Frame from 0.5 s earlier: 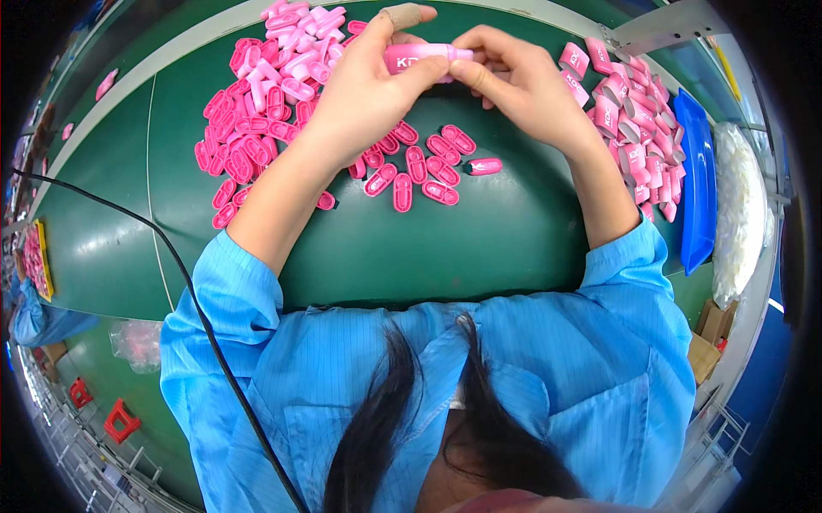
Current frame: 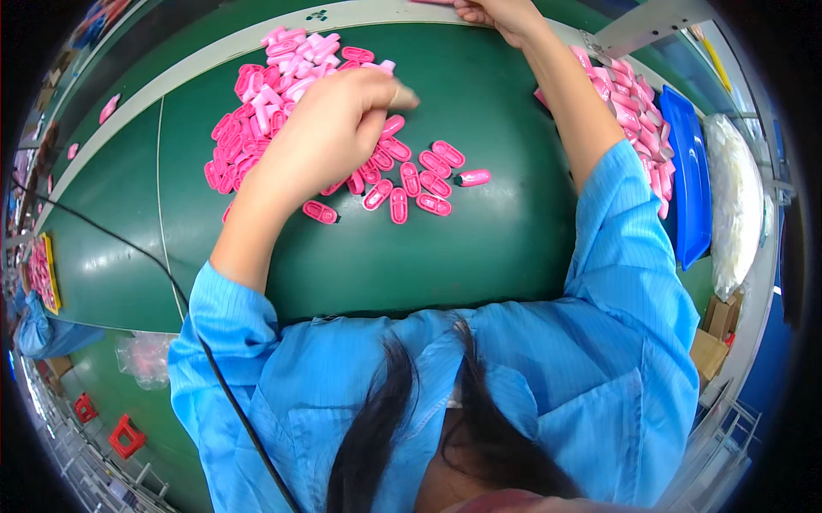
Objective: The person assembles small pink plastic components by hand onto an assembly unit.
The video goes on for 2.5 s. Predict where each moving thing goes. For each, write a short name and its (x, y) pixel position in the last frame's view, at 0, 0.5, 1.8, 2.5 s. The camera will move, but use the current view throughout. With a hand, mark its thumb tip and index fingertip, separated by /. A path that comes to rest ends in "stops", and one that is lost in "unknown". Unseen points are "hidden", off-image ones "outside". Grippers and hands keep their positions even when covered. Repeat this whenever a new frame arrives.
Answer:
pink KDC sleeve: (538, 68) (543, 70) (433, 62) (424, 75)
pink oval plastic component: (390, 126) (425, 104) (403, 60) (396, 76)
left hand: (384, 103)/(407, 90) (416, 109)/(425, 84) (410, 76)/(399, 52) (405, 86)/(396, 63)
right hand: outside/(454, 1) (536, 71)/(541, 54) (437, 76)/(436, 56) (431, 87)/(427, 67)

